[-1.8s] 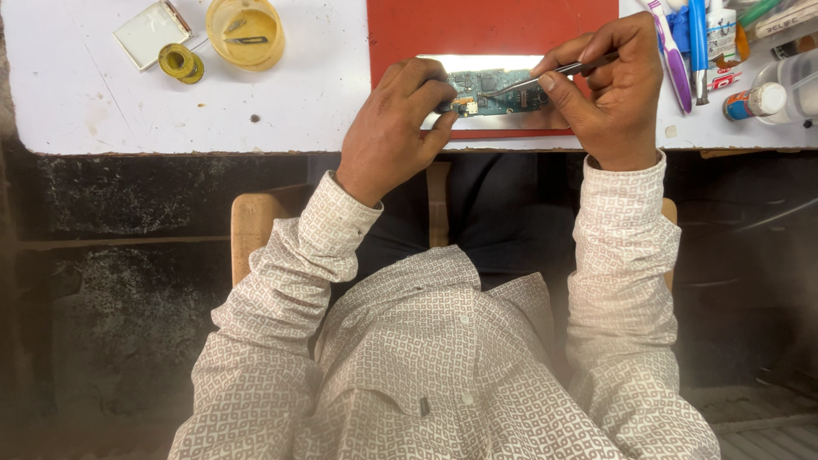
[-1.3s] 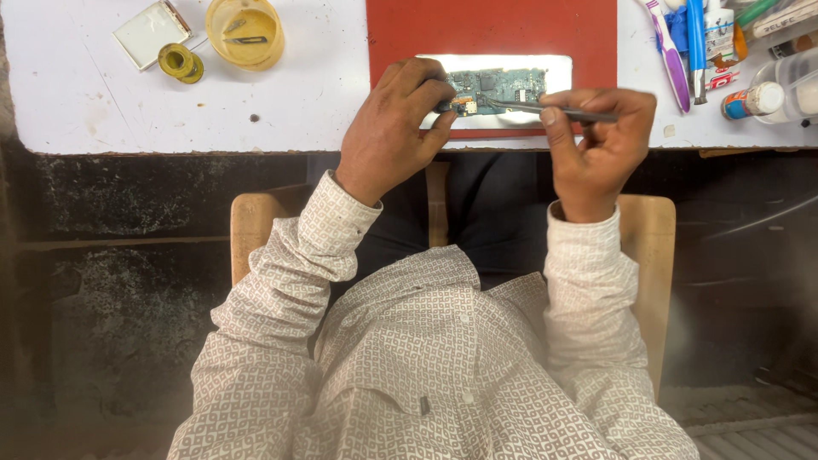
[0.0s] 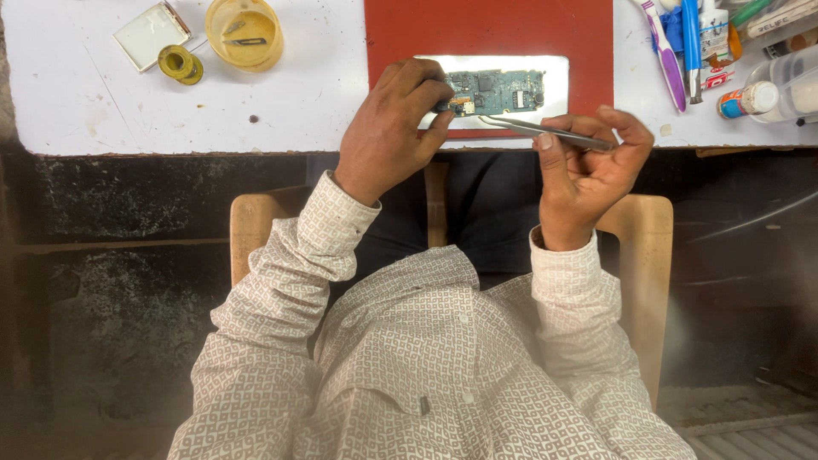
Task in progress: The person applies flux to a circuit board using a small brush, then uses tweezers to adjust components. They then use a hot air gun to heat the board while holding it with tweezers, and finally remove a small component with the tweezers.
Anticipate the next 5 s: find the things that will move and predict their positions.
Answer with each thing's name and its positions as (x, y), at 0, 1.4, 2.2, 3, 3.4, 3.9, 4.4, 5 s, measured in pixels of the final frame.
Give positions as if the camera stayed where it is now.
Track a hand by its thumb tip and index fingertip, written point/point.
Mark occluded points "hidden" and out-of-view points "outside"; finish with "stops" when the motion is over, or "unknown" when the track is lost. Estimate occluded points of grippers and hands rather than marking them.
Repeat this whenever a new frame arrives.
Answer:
curved metal tweezers: (547, 132) (545, 102) (537, 51) (511, 43) (509, 38) (514, 37) (547, 73) (534, 121)
right hand: (546, 135)/(602, 118) (541, 102)/(594, 76) (546, 47)/outside (525, 36)/(508, 36) (520, 33)/(504, 29) (524, 30)/(513, 25) (548, 71)/(572, 35) (534, 127)/(558, 117)

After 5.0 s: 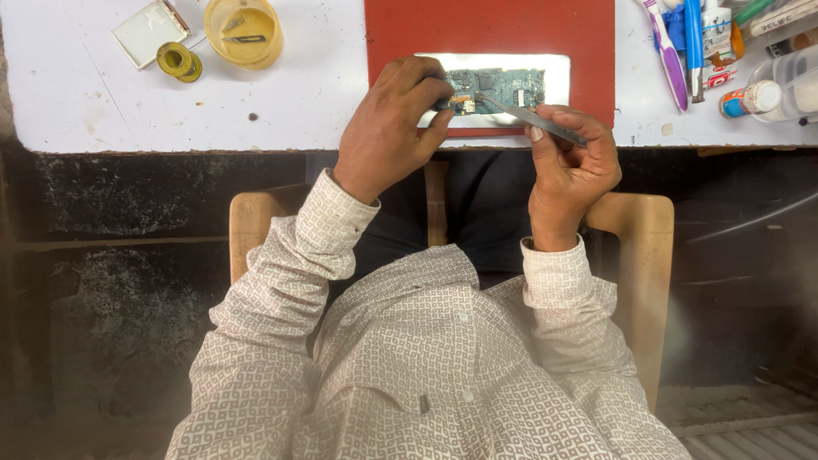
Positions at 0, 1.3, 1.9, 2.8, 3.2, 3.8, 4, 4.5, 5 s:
curved metal tweezers: (534, 120) (539, 119) (535, 118) (505, 108) (562, 102) (544, 113) (545, 114) (541, 112) (539, 109)
right hand: (535, 126)/(559, 116) (545, 126)/(570, 119) (532, 117)/(559, 115) (517, 128)/(522, 134) (571, 104)/(582, 99) (551, 121)/(561, 106) (551, 117)/(560, 107) (548, 107)/(550, 106) (543, 106)/(550, 98)

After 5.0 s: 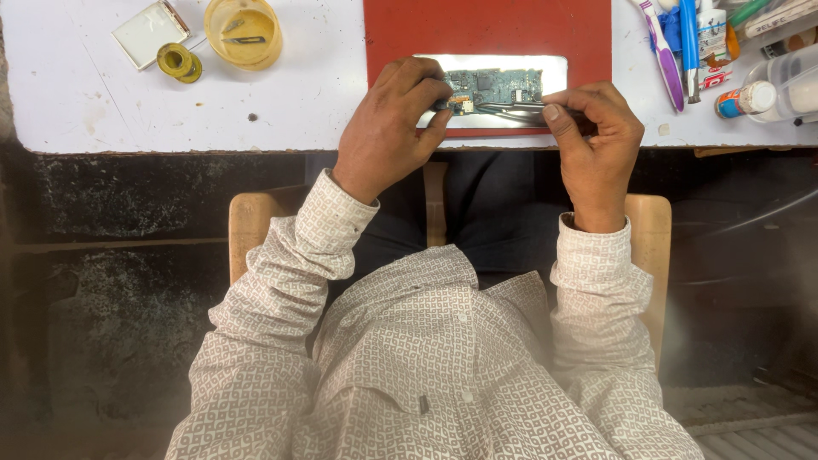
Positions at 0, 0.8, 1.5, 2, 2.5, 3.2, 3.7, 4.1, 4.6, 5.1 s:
curved metal tweezers: (537, 110) (534, 106) (523, 120) (519, 124) (522, 125) (632, 85) (649, 64) (607, 27) (615, 38) hidden
left hand: (446, 114)/(444, 95) (447, 115)/(444, 98) (446, 114)/(443, 97) (446, 114)/(443, 97) (446, 113)/(443, 97) (447, 115)/(446, 92) (437, 115)/(445, 71) (439, 108)/(447, 76) (439, 106)/(447, 77) (430, 112)/(435, 83)
right hand: (541, 106)/(548, 99) (539, 107)/(548, 100) (527, 125)/(534, 121) (523, 130)/(530, 126) (526, 133)/(533, 128) (643, 104)/(651, 98) (653, 80)/(661, 65) (627, 52)/(608, 50) (642, 65)/(623, 67) unknown

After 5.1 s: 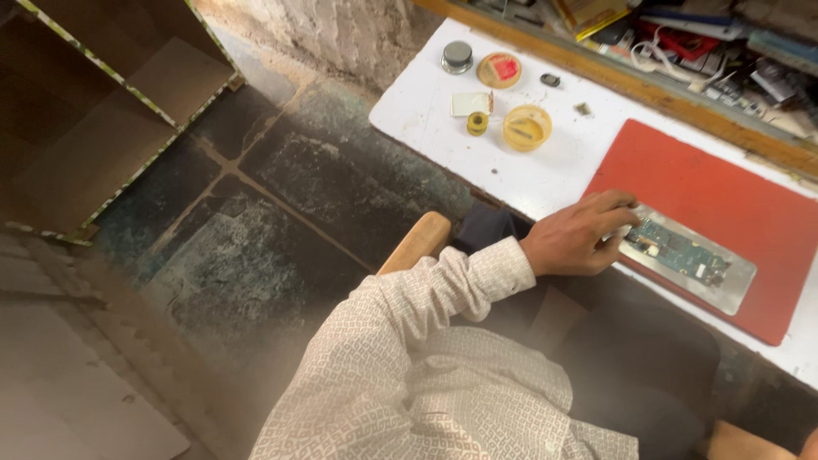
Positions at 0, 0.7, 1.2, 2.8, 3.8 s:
left hand: (616, 240)/(633, 223) (611, 245)/(633, 227) (610, 249)/(632, 225) (593, 222)/(614, 210) (621, 300)/(654, 294)

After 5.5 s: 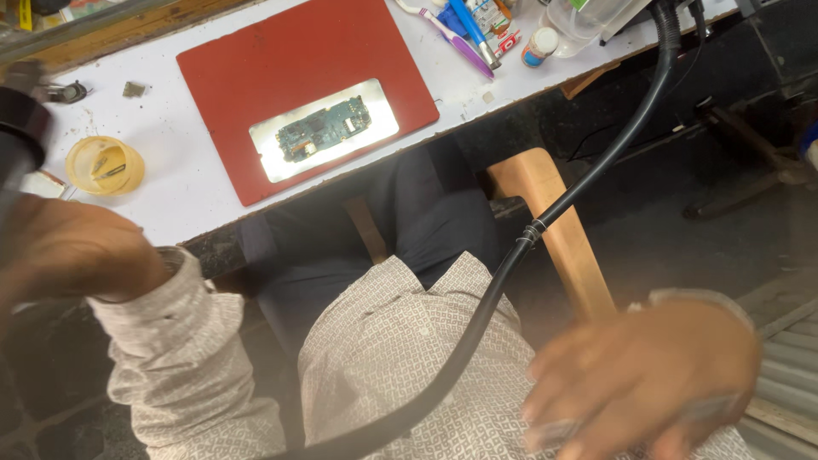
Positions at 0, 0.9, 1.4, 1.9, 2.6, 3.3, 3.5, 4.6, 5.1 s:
curved metal tweezers: (626, 422) (410, 98) (401, 123) (393, 118) (380, 126) (376, 127) (374, 125) (377, 120) (377, 117)
black hot air gun with hose: (18, 128) (165, 219) (190, 212) (194, 208) (202, 214) (204, 212) (202, 212) (208, 208) (207, 208)
left hand: (46, 325)/(24, 168) (76, 339)/(162, 195) (103, 313)/(193, 185) (108, 306)/(193, 175) (115, 320)/(200, 183) (129, 316)/(206, 180) (128, 313)/(205, 180) (130, 303)/(214, 179) (129, 310)/(212, 179)
right hand: (676, 457)/(579, 443) (391, 94)/(381, 83) (379, 132)/(373, 115) (369, 129)/(370, 112) (365, 138)/(365, 121) (363, 139)/(362, 123) (361, 139)/(360, 122) (364, 132)/(365, 118) (364, 130)/(365, 114)

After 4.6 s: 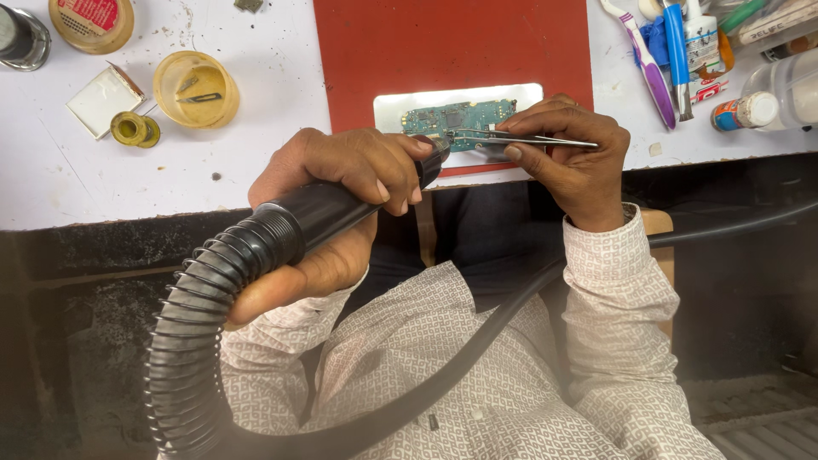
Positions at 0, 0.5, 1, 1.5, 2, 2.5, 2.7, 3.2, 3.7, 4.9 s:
curved metal tweezers: (527, 138) (529, 136) (530, 135) (532, 135) (531, 135) (532, 135) (532, 136) (533, 135) (562, 131) (656, 92)
left hand: (233, 327)/(361, 189) (229, 333)/(359, 189) (228, 327)/(362, 185) (229, 316)/(361, 179) (232, 315)/(361, 177) (232, 311)/(363, 174) (235, 313)/(363, 176) stops
right hand: (505, 146)/(514, 130) (508, 145)/(517, 127) (511, 144)/(520, 125) (511, 143)/(519, 125) (510, 144)/(521, 126) (512, 144)/(520, 126) (512, 143)/(522, 126) (513, 142)/(522, 126) (539, 132)/(560, 116) (648, 97)/(670, 92)

